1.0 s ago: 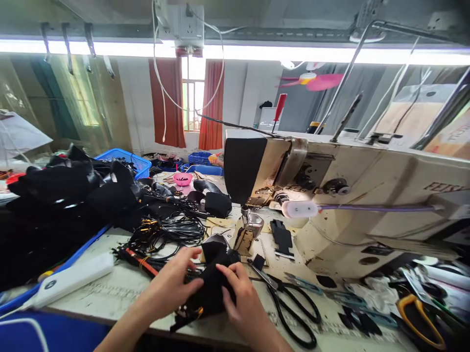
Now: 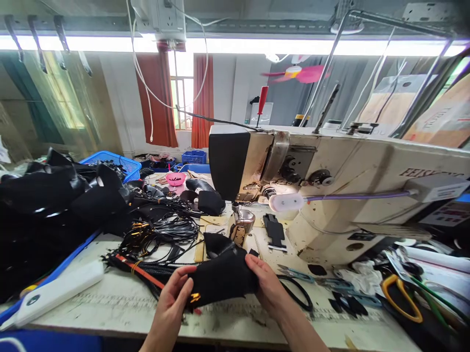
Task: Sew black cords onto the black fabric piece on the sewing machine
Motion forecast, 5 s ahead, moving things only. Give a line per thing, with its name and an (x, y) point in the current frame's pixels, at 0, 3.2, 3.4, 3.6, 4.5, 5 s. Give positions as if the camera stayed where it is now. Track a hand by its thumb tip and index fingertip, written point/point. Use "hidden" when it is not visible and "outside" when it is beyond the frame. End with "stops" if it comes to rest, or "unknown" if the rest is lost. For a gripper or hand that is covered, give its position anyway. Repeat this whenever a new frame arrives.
black fabric shoe upper: hidden (216, 273) (225, 265) (230, 280) (218, 284) (221, 285)
short black webbing strip: hidden hidden hidden hidden (332, 282) (217, 254)
left hand: (191, 277)/(194, 269) (200, 270)/(183, 234) (237, 291)/(229, 241) (234, 281)/(223, 251) (220, 277)/(220, 263) (215, 271)/(214, 269)
right hand: (247, 253)/(239, 263) (217, 315)/(215, 283) (226, 328)/(228, 282) (236, 335)/(238, 293) (334, 283)/(328, 284) (219, 273)/(220, 271)

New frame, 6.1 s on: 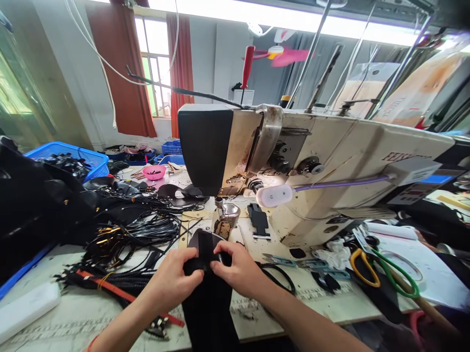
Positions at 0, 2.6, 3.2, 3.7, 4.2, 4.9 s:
black fabric shoe upper: (208, 298) (235, 228) (244, 225) (243, 218) (230, 220) (226, 220)
short black webbing strip: (205, 248) hidden hidden hidden hidden (209, 203)
left hand: (201, 269)/(205, 273) (229, 206)/(226, 210) (226, 205)/(225, 206) (224, 207)/(225, 208) (224, 208)/(219, 214) (225, 209)/(218, 215)

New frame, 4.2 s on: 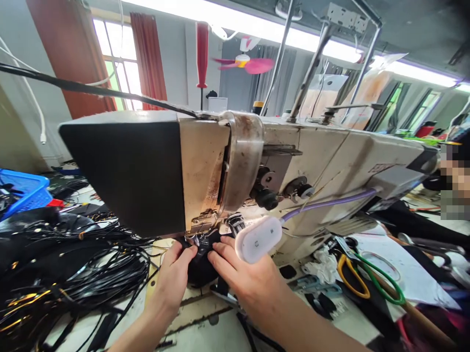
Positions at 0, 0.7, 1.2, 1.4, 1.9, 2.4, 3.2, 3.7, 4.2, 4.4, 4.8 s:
black fabric shoe upper: (204, 264) (199, 264) (208, 260) (207, 262) (203, 261) (206, 254) (196, 251) (195, 245) (181, 254) (162, 262) (169, 255)
short black webbing strip: hidden (174, 241) (176, 247) (176, 250) (175, 247) (187, 257) (190, 259) (195, 257) (203, 255) hidden hidden
left hand: (197, 244)/(192, 252) (197, 248)/(190, 255) (200, 248)/(196, 245) (199, 249)/(198, 249) (176, 234)/(180, 233) (191, 236)/(189, 236) (184, 239)/(183, 245) (183, 244)/(184, 252) (179, 229)/(172, 226) (170, 266)/(160, 265) (168, 249)/(160, 249)
right hand: (226, 266)/(208, 257) (193, 303)/(203, 257) (206, 288)/(205, 247) (205, 291)/(206, 249) (203, 279)/(205, 240) (225, 271)/(209, 255) (221, 251)/(208, 247) (217, 244)/(206, 238) (227, 252)/(213, 246) (227, 264)/(207, 250) (220, 255)/(204, 241)

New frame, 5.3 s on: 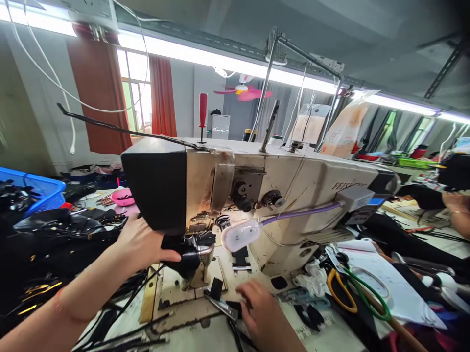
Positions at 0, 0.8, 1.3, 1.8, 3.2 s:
black-handled scissors: (235, 317) (191, 349) outside (224, 337) (213, 335)
black fabric shoe upper: (180, 254) (152, 310) (153, 324) (147, 326) outside
short black webbing strip: hidden (184, 273) (189, 283) (196, 334) hidden
left hand: (176, 252)/(173, 226) (152, 327)/(140, 268) (154, 342)/(146, 279) outside/(128, 285) outside
right hand: (246, 303)/(233, 295) outside outside (207, 344)/outside unknown

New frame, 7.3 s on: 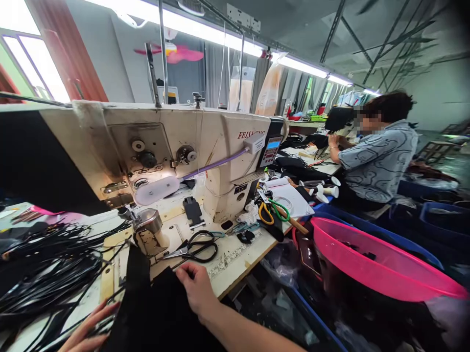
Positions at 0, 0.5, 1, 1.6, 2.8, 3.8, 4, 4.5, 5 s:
black fabric shoe upper: (151, 311) (138, 306) (123, 299) (128, 323) (139, 317) (133, 313) (134, 310) (117, 278) (143, 242)
short black webbing strip: hidden (244, 236) (237, 217) (127, 278) (132, 268) (129, 265) (130, 264) (115, 237) hidden
right hand: (178, 270)/(174, 275) (247, 233)/(246, 234) (240, 217)/(235, 215) (141, 292)/(138, 291) (142, 275)/(140, 262) (138, 274)/(141, 271) (138, 274)/(141, 270) (156, 270)/(124, 263) unknown

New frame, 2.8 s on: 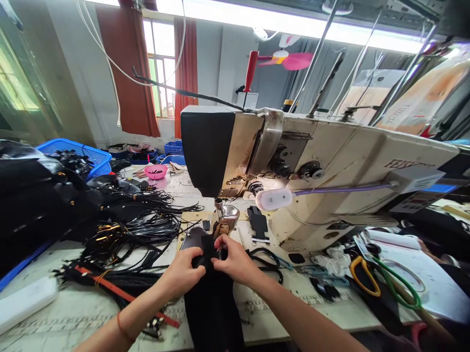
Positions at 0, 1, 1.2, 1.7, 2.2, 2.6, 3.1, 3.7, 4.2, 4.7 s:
black fabric shoe upper: (209, 298) (210, 293) (211, 291) (211, 257) (231, 236) (230, 233) (229, 231) (232, 233) (242, 231) (240, 232)
short black webbing strip: (208, 250) (209, 248) (211, 247) (211, 220) hidden hidden hidden hidden hidden hidden
left hand: (200, 268)/(201, 268) (210, 260)/(203, 269) (211, 258)/(206, 268) (220, 231)/(215, 239) (226, 212)/(222, 213) (226, 211)/(223, 211) (225, 210)/(223, 212) (226, 209)/(224, 209) stops
right hand: (214, 261)/(216, 249) (216, 260)/(219, 259) (216, 260)/(218, 258) (237, 268)/(219, 248) unknown

